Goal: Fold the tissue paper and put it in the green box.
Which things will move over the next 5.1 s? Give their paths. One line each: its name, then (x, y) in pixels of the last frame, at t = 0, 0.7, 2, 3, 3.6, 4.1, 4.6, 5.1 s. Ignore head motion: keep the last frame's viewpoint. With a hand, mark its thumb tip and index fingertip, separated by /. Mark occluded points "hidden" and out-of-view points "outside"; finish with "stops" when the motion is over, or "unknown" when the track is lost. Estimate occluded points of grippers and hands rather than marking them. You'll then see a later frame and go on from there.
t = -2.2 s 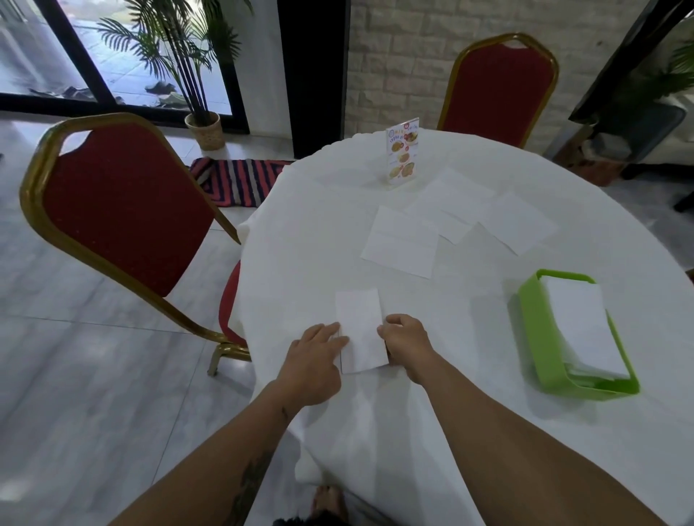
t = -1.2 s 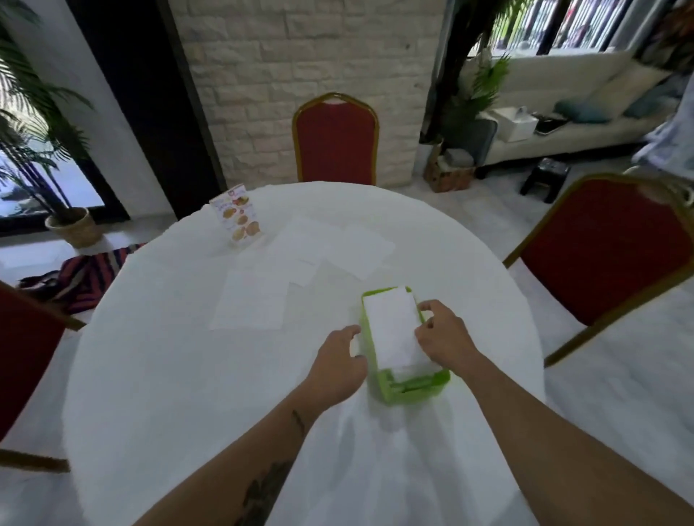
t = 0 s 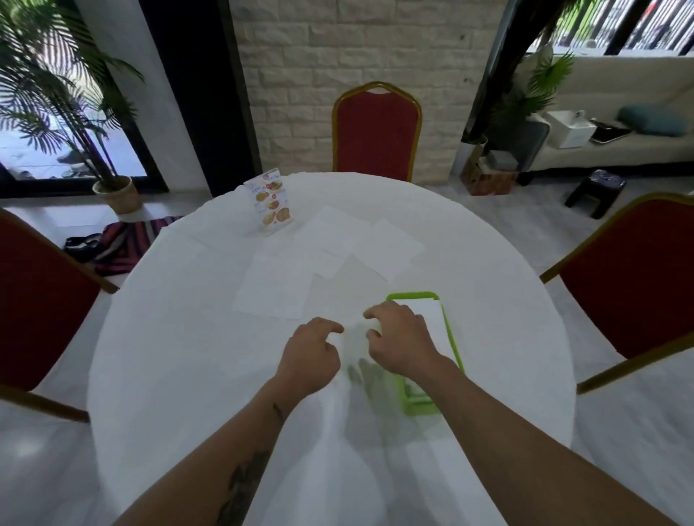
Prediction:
white tissue paper: (275, 285) (276, 286) (288, 376) (277, 392) (287, 375) (410, 327) (417, 334) (410, 332)
left hand: (322, 347)/(341, 328) (258, 336)/(276, 306) (228, 426)/(264, 390) (225, 429)/(248, 383) (245, 398)/(252, 364) (362, 358)/(365, 321) (407, 373)/(407, 337) (388, 356)/(401, 332)
right hand: (371, 328)/(366, 311) (312, 339)/(312, 324) (315, 376)/(316, 370) (286, 393)/(290, 390) (300, 385)/(299, 390) (442, 354)/(436, 354) (454, 362)/(456, 350) (428, 342)/(420, 321)

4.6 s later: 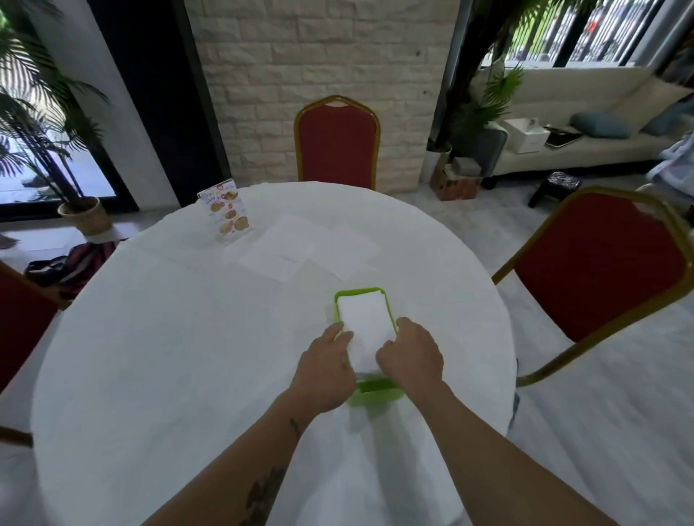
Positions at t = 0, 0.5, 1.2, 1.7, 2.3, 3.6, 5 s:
white tissue paper: (367, 329) (360, 327) (380, 334) stops
white tissue paper: (270, 260) (270, 260) (270, 260) (273, 258) (262, 301) (223, 360) (195, 394)
white tissue paper: (292, 237) (292, 237) (292, 237) (292, 237) (278, 282) (279, 315) (269, 316)
left hand: (347, 362)/(349, 329) (328, 347)/(343, 324) (262, 282)/(266, 272) (269, 268)/(274, 266) (248, 316)/(250, 315) (201, 384)/(205, 385) (151, 409)/(164, 402)
right hand: (391, 349)/(395, 338) (366, 332)/(361, 313) (285, 289)/(289, 275) (290, 299)/(295, 284) (288, 311)/(279, 316) (299, 311)/(297, 309) (233, 406)/(223, 396)

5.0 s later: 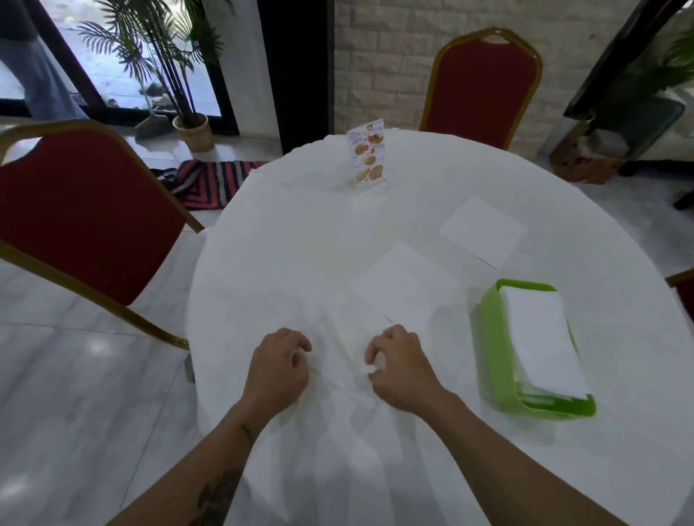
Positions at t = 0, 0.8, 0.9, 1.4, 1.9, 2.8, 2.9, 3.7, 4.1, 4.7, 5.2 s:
white tissue paper: (339, 352) (340, 360) (338, 361) (409, 337) (537, 335) (543, 338) stops
white tissue paper: (404, 285) (404, 285) (404, 285) (404, 285) (404, 285) (404, 285) (404, 285) (394, 309) (379, 323) (367, 337) (368, 336)
left hand: (296, 354)/(309, 352) (308, 371)/(323, 343) (310, 372)/(323, 342) (370, 340)/(375, 309) (510, 370)/(510, 329) (465, 344)/(473, 315) (443, 333)/(443, 304) (379, 350)/(393, 321) (360, 361)/(382, 336) (316, 351)/(323, 317) (332, 362)/(350, 331)
right hand: (378, 376)/(367, 362) (357, 360)/(356, 344) (350, 359)/(350, 343) (430, 322)/(421, 298) (578, 349)/(575, 323) (527, 329)/(514, 304) (498, 320)/(485, 298) (437, 333)/(454, 307) (415, 331)/(411, 319) (398, 343)/(390, 331) (382, 344)/(379, 344)

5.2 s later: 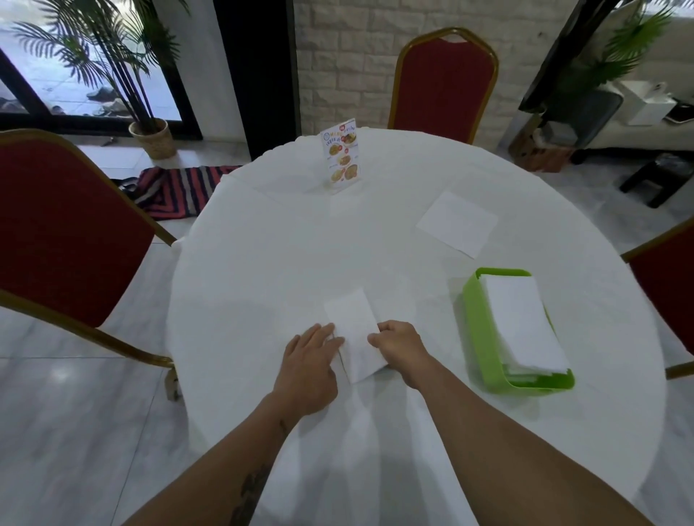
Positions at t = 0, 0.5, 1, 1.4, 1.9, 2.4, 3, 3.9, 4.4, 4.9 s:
white tissue paper: (357, 334) (401, 287) (491, 311) (486, 312) (482, 316) (474, 343) stops
white tissue paper: (459, 223) (459, 223) (459, 223) (459, 223) (459, 223) (459, 223) (457, 223) (452, 232) (474, 226) (522, 279)
left hand: (326, 363)/(341, 331) (378, 327)/(379, 296) (511, 363)/(499, 323) (529, 364)/(515, 328) (509, 335)/(514, 319) (465, 245)/(462, 232) (445, 254)/(446, 231) (443, 254)/(446, 230) (448, 244)/(452, 226) (472, 275)/(479, 253)
right hand: (373, 341)/(370, 341) (429, 296)/(425, 300) (560, 335)/(574, 344) (567, 338)/(558, 315) (549, 321)/(527, 312) (525, 242)/(517, 233) (489, 219)/(481, 216) (471, 224)/(467, 232) (493, 217)/(483, 219) (553, 289)/(542, 282)

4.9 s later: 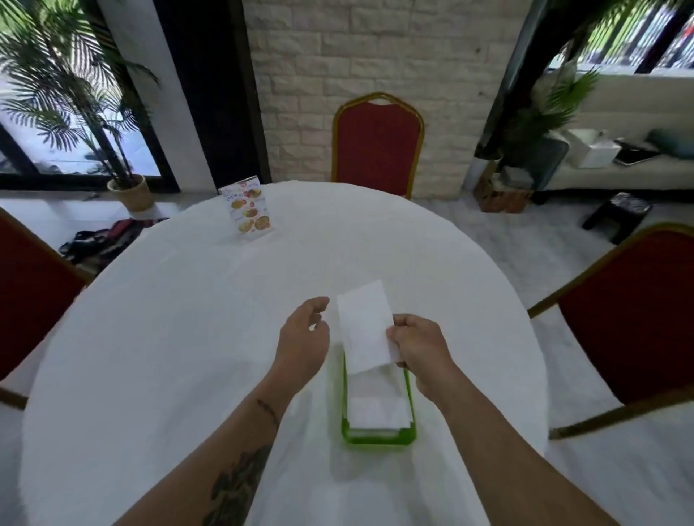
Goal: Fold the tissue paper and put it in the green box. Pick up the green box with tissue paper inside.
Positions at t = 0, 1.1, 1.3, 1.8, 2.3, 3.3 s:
green plastic box: (377, 393) (377, 393) (377, 393) (377, 393) (374, 377) (481, 358)
white tissue paper: (368, 326) (373, 371) (373, 369) (374, 376) (381, 370) (506, 347)
left hand: (319, 323)/(329, 301) (359, 401)/(364, 371) (357, 400)/(365, 374) (342, 363)/(337, 332) (372, 367)/(359, 334) (495, 343)/(481, 315)
right hand: (394, 337)/(379, 330) (384, 403)/(382, 386) (389, 401)/(382, 384) (410, 370)/(420, 352) (393, 379)/(400, 351) (516, 352)/(513, 333)

